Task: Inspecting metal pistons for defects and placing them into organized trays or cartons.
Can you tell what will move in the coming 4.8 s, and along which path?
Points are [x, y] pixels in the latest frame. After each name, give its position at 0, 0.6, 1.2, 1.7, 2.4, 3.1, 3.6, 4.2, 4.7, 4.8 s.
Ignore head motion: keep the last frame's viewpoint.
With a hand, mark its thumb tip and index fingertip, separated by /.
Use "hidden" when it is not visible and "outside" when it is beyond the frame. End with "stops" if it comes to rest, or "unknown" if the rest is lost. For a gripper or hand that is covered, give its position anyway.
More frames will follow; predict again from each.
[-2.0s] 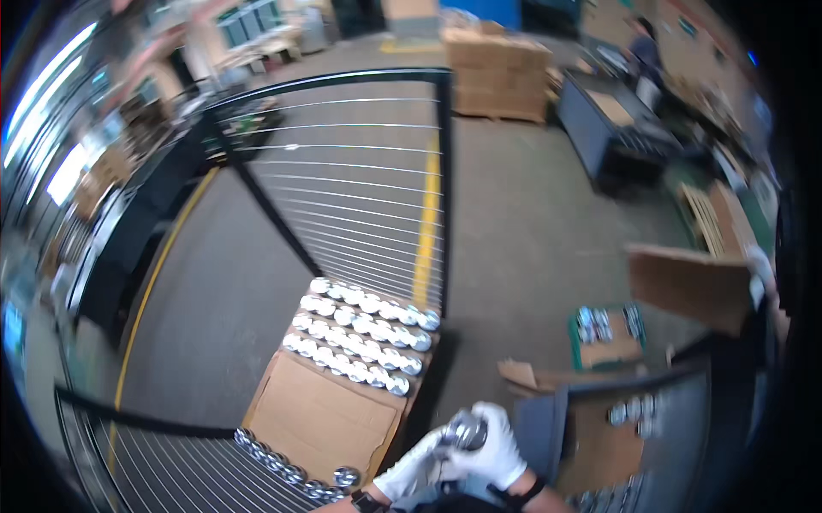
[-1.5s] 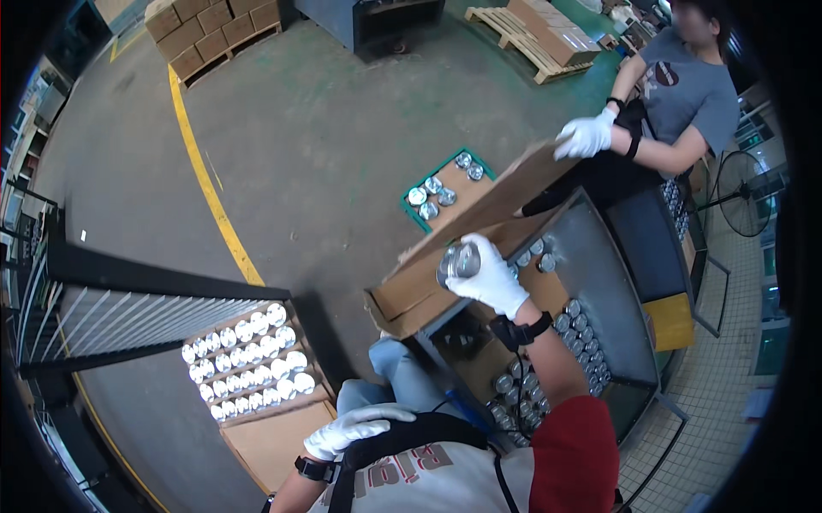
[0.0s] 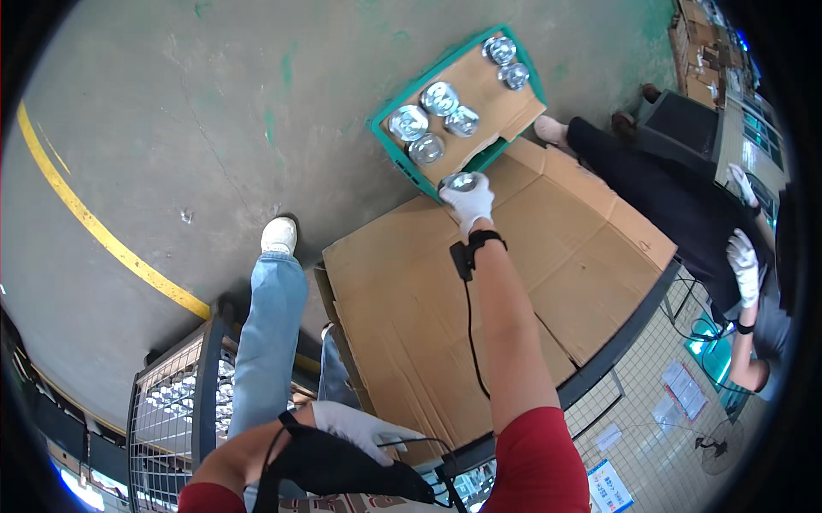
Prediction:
silver metal piston: [459, 187] [446, 169] [422, 150] [449, 175] [447, 179] [518, 249] [518, 249] hidden hidden hidden
left hand: [391, 465]/[419, 441] [382, 443]/[418, 420] [389, 438]/[422, 412] [383, 434]/[416, 414] [388, 444]/[427, 419] outside/[424, 504] [437, 498]/[437, 488] [457, 473]/[467, 459] [465, 467]/[469, 455] [460, 471]/[462, 457]
right hand: [439, 191]/[467, 175] [428, 177]/[467, 153] [407, 158]/[434, 136] [435, 184]/[463, 160] [456, 188]/[459, 174] [522, 449]/[534, 434] [468, 446]/[473, 433] [479, 442]/[485, 430] [506, 431]/[495, 416] [511, 424]/[503, 407]

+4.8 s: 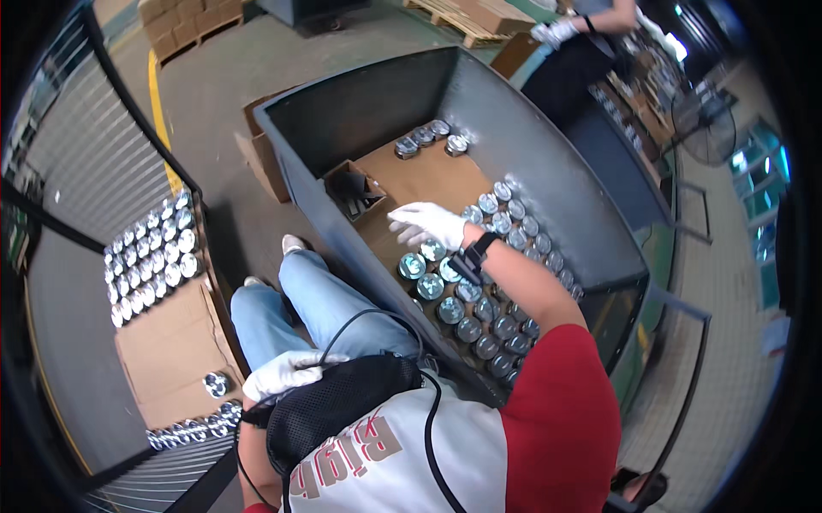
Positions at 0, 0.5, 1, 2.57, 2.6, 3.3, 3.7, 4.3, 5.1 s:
silver metal piston: [412, 265] [410, 261] [404, 250] [242, 324] [243, 325] [256, 344] [255, 344] [260, 329] [485, 174]
left hand: [322, 376]/[341, 362] [288, 341]/[304, 340] [275, 315]/[292, 315] [216, 310]/[248, 272] [217, 312]/[249, 274] [227, 305]/[265, 271] [229, 311]/[254, 281] [241, 304]/[273, 278] [278, 338]/[279, 340]
right hand: [393, 214]/[390, 223] [404, 275]/[421, 256] [394, 253]/[403, 245] [293, 302]/[288, 280] [292, 308]/[288, 284] [309, 340]/[274, 308] [313, 334]/[272, 302] [297, 341]/[276, 294] [461, 200]/[491, 176]

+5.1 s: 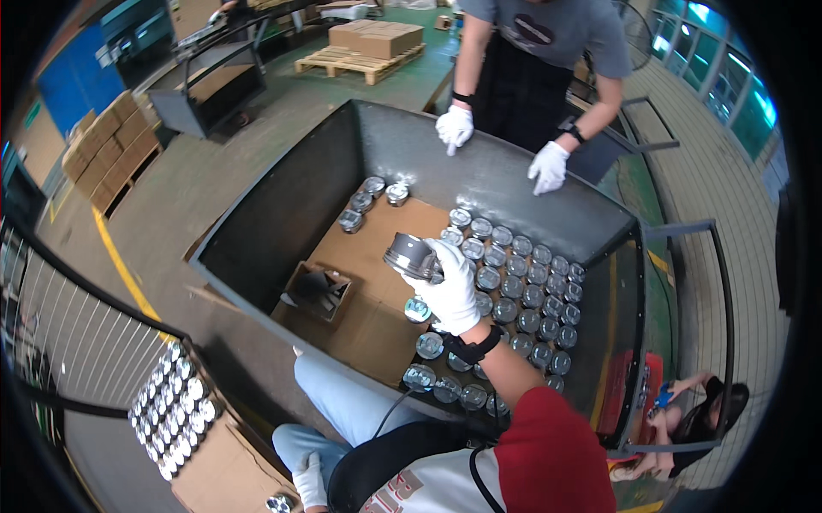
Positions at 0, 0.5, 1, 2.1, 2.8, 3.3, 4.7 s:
silver metal piston: [412, 258] [433, 253] [356, 338] stops
silver metal piston: [419, 378] [419, 378] hidden [415, 377] [390, 339] [286, 439] [302, 304]
left hand: [313, 454]/[315, 454] [302, 447]/[307, 450] [295, 461]/[302, 461] [294, 457]/[303, 456] [300, 457]/[306, 458] [263, 420]/[299, 387] [269, 445]/[268, 412]
right hand: [411, 278]/[427, 241] [429, 266]/[436, 253] [357, 342]/[366, 348] [422, 382]/[433, 374] [403, 326]/[395, 323] [327, 401]/[291, 366] [322, 321]/[320, 289]

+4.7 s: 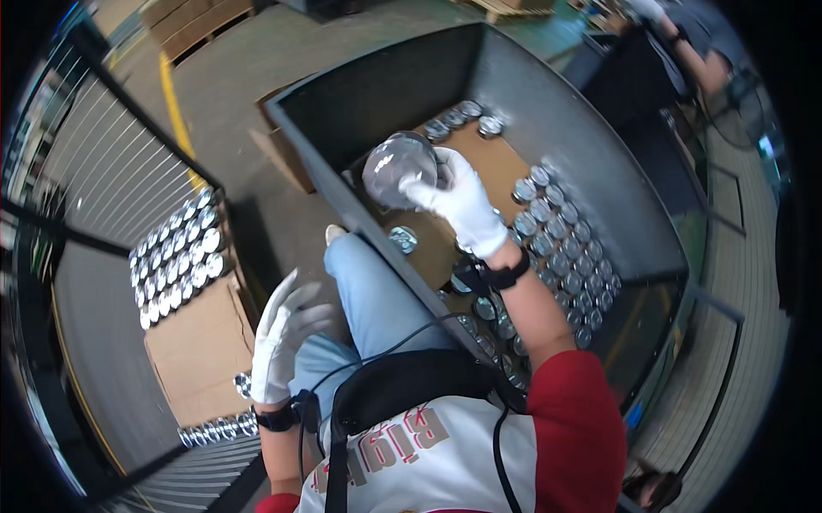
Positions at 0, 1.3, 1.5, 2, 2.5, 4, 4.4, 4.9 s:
silver metal piston: [401, 171] [424, 269] stops
silver metal piston: hidden [468, 281] [467, 282] [398, 272] [275, 356] [282, 386] [279, 370] [310, 320]
left hand: [289, 310]/[297, 276] [285, 354]/[288, 351] [287, 356]/[290, 352] [295, 280]/[333, 254] [228, 328]/[263, 293] [263, 329]/[300, 323] [254, 328]/[290, 316] [257, 315]/[298, 284]
right hand: [409, 198]/[415, 168] [457, 294]/[471, 273] [457, 297]/[469, 278] [425, 292]/[392, 214] [310, 317]/[304, 315] [325, 341]/[296, 344] [326, 320]/[293, 324] [340, 334]/[312, 272]

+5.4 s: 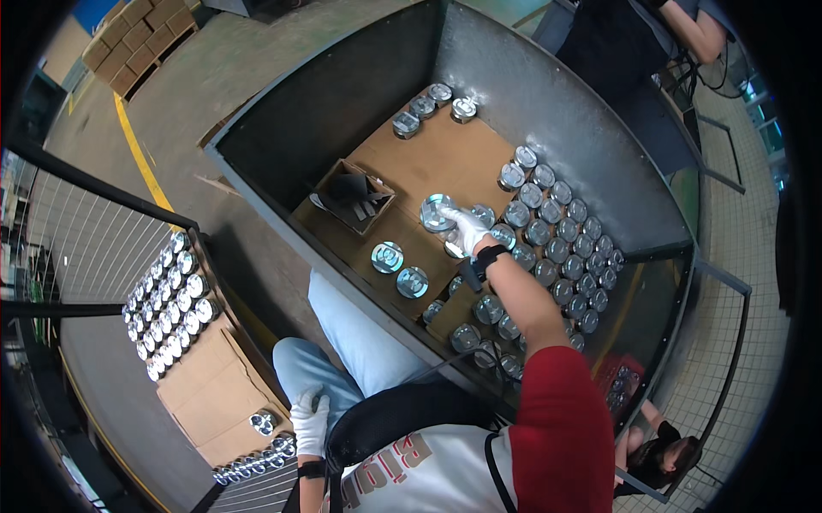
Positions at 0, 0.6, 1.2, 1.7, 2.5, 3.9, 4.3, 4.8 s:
silver metal piston: [438, 213] [417, 228] stops
silver metal piston: [456, 246] [456, 246] [450, 240] [440, 238] [449, 305] [275, 479] [264, 479] [263, 471]
left hand: [322, 397]/[316, 387] [300, 387]/[304, 384] [299, 387]/[303, 384] [298, 387]/[302, 385] [297, 379]/[301, 374] [243, 427]/[292, 394] [235, 462]/[256, 392] [239, 480]/[242, 401]
right hand: [441, 207]/[440, 206] [420, 228]/[428, 221] [444, 241]/[472, 235] [435, 254]/[450, 221] [453, 314]/[463, 269] [326, 414]/[280, 423] [309, 467]/[269, 441] [307, 448]/[255, 419]

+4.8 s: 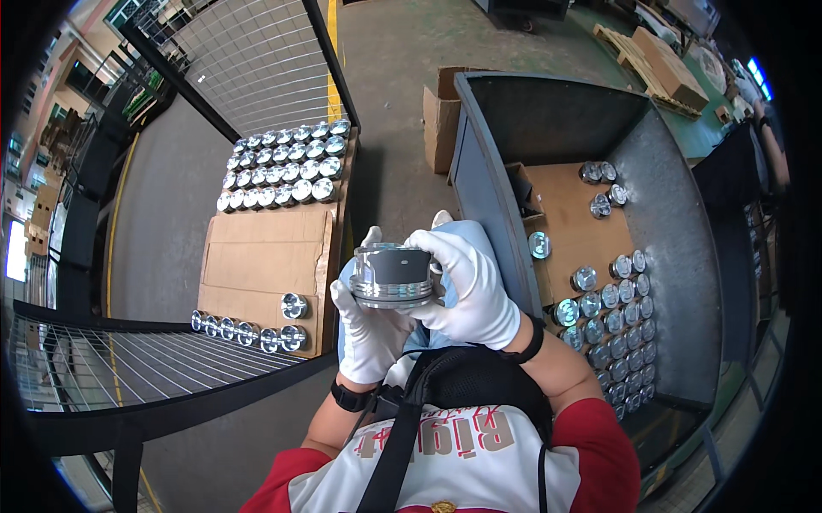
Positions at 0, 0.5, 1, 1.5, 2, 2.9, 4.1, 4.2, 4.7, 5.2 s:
silver metal piston: [392, 277] [389, 283] [406, 282] [413, 274] [403, 272] [390, 282] [434, 251] [457, 222] [589, 150] [594, 201]
left hand: [324, 284]/[379, 236] [436, 319]/[319, 250] [439, 307]/[363, 240] [367, 284]/[369, 247] [340, 272]/[407, 246] [381, 322]/[362, 239] [436, 303]/[396, 232] [442, 310]/[408, 234] [440, 359]/[468, 337] [360, 313]/[370, 307]
right hand: [408, 307]/[413, 239] [412, 294]/[419, 236] [412, 307]/[423, 253] [406, 303]/[426, 255] [411, 300]/[414, 232] [410, 308]/[403, 245] [454, 249]/[446, 231] [480, 214]/[461, 211] [604, 153]/[587, 156] [598, 210]/[592, 203]

